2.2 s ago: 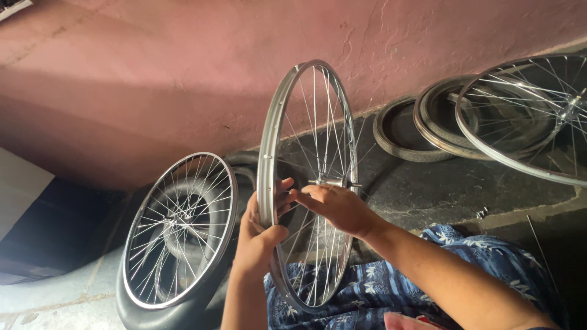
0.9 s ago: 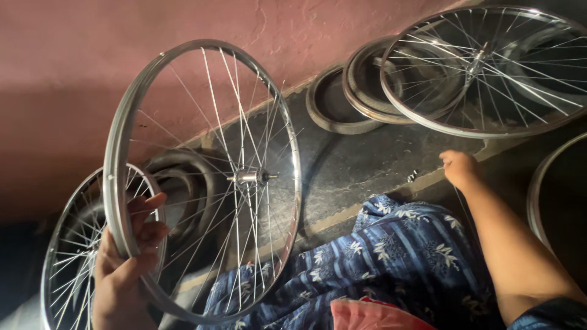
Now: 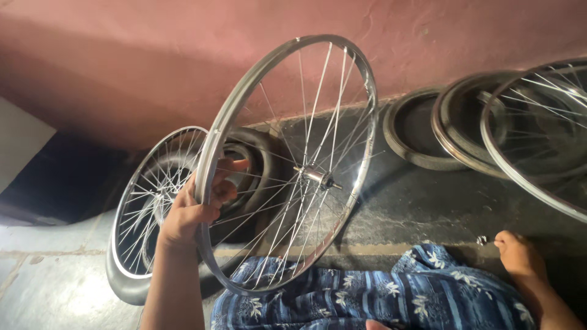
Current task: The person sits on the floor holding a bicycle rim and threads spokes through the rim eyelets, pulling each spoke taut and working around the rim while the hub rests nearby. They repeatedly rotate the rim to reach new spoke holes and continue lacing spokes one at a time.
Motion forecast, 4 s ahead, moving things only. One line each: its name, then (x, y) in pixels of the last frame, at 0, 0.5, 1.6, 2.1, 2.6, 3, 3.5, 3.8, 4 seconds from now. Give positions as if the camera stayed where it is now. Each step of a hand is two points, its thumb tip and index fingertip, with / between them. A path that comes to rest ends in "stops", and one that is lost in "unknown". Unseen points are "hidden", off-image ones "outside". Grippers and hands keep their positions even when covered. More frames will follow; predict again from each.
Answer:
partly laced silver bicycle wheel: (289, 167) (280, 178) (314, 199) (319, 203) (329, 204) (321, 214) (320, 215) stops
left hand: (211, 215)/(228, 161) (214, 221)/(228, 166) (372, 320)/(346, 254) (320, 261)/(352, 250) (359, 245)/(368, 241) (357, 245)/(363, 236) (358, 245)/(363, 239) (354, 274)/(359, 235) (382, 302)/(357, 231)
right hand: (488, 228)/(491, 227) (543, 275)/(540, 276) outside outside (428, 303)/(426, 295) (363, 267)/(357, 258) (357, 278)/(348, 265) (348, 275)/(344, 261) (353, 281)/(342, 259)

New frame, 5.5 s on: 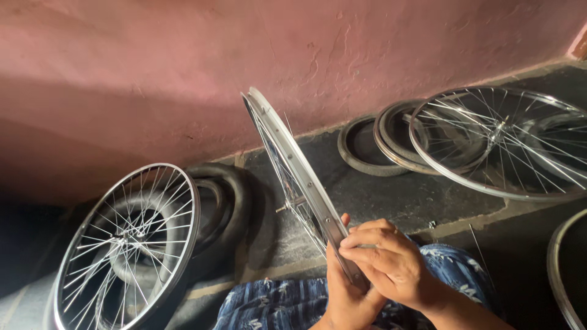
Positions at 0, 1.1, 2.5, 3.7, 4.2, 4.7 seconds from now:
partly laced silver bicycle wheel: (307, 197) (313, 195) (323, 196) (276, 193) (277, 189) (271, 195)
left hand: (393, 282)/(345, 222) (395, 281)/(350, 221) (375, 290)/(354, 251) (238, 254)/(222, 234) (235, 254)/(218, 230) (232, 264)/(213, 242)
right hand: (352, 258)/(347, 250) (359, 261)/(355, 251) (315, 109)/(314, 110) (423, 223)/(424, 205) (396, 196)/(396, 185) (309, 153)/(327, 132)

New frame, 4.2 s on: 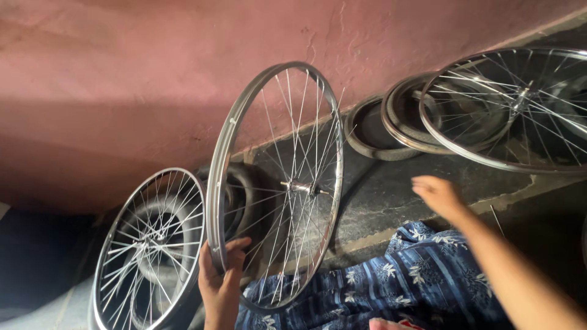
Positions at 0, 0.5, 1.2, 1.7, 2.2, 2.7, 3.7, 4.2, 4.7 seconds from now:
partly laced silver bicycle wheel: (277, 187) (273, 193) (271, 195) (279, 193) (288, 197) (294, 193) (291, 193) (298, 197) (292, 199)
left hand: (240, 255)/(221, 233) (239, 265)/(220, 244) (242, 265)/(223, 250) (248, 268)/(228, 250) (259, 277)/(239, 259) (260, 279)/(244, 263) (274, 281)/(256, 268) (290, 290)/(276, 280) (292, 291)/(276, 279)
right hand: (405, 182)/(405, 170) (309, 146)/(326, 121) (281, 236)/(250, 236) (273, 228)/(253, 222) (268, 233)/(253, 227) (248, 253)/(282, 235) (277, 205)/(271, 212) (289, 204)/(286, 212) (278, 207)/(275, 215)

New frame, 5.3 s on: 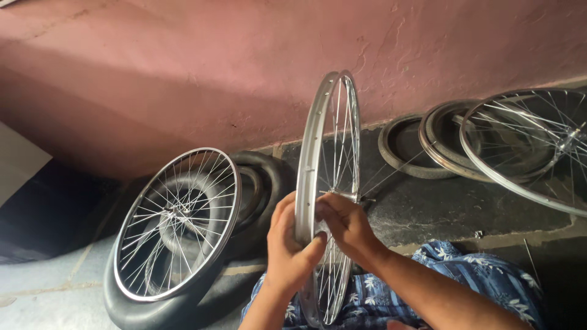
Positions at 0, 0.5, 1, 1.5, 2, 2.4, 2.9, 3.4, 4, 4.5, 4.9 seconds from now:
partly laced silver bicycle wheel: (328, 196) (319, 197) (319, 186) (326, 160) (336, 162) (349, 177) (337, 197) (353, 193) (361, 192) (369, 189) (364, 189)
left hand: (319, 238)/(306, 201) (307, 291)/(294, 238) (298, 267)/(287, 228) (282, 207)/(280, 162) (297, 208)/(294, 164) (368, 245)/(354, 196) (396, 276)/(366, 228) (375, 230)/(386, 222) (380, 226)/(383, 223) (392, 222)/(394, 220) (388, 222)/(391, 218)
right hand: (318, 207)/(314, 214) (346, 231)/(341, 216) (505, 226)/(502, 217) (478, 235)/(470, 219) (497, 219)/(496, 219) (437, 279)/(429, 271) outside/(389, 324) (411, 314)/(405, 313) (429, 239)/(428, 228) (416, 224)/(407, 211) (406, 229)/(399, 215)

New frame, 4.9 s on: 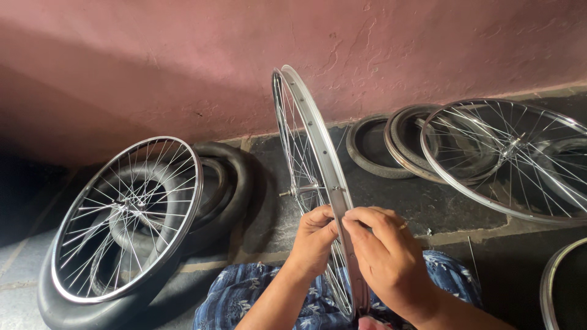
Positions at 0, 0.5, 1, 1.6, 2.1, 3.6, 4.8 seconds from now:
partly laced silver bicycle wheel: (319, 190) (312, 191) (314, 190) (314, 193) (316, 192) (311, 193) (307, 195)
small metal spoke nipple: hidden hidden (347, 209) (359, 222) hidden hidden hidden
right hand: (355, 231)/(348, 218) (339, 229)/(336, 216) (349, 209)/(354, 200) (364, 220)/(367, 212) (354, 231)/(352, 220) (350, 246)/(343, 229) (342, 247)/(339, 232)

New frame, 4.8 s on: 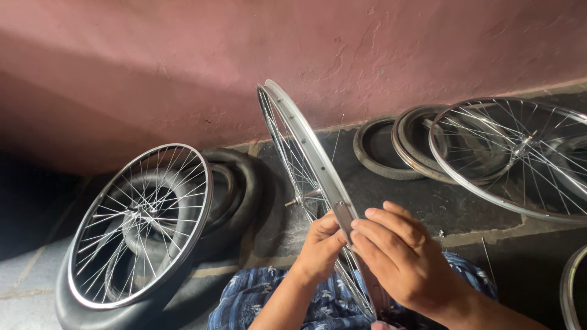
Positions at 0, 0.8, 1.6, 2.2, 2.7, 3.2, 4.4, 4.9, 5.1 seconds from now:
partly laced silver bicycle wheel: (320, 197) (320, 195) (321, 194) (322, 195) (301, 188) (278, 178) (284, 184) (278, 184) (278, 185)
left hand: (350, 231)/(359, 224) (349, 228)/(358, 231) (351, 230)/(359, 228) (346, 230)/(355, 230) (313, 235)/(296, 203) (219, 233)/(224, 198) (243, 272)/(241, 241) (242, 285)/(234, 255) (243, 285)/(233, 255)
right hand: (359, 249)/(355, 233) (358, 291)/(385, 260) (359, 292)/(383, 268) (357, 291)/(381, 269) (310, 310)/(318, 266) (358, 193)/(373, 179) (296, 165)/(300, 161) (287, 168)/(284, 164) (289, 162)/(286, 157)

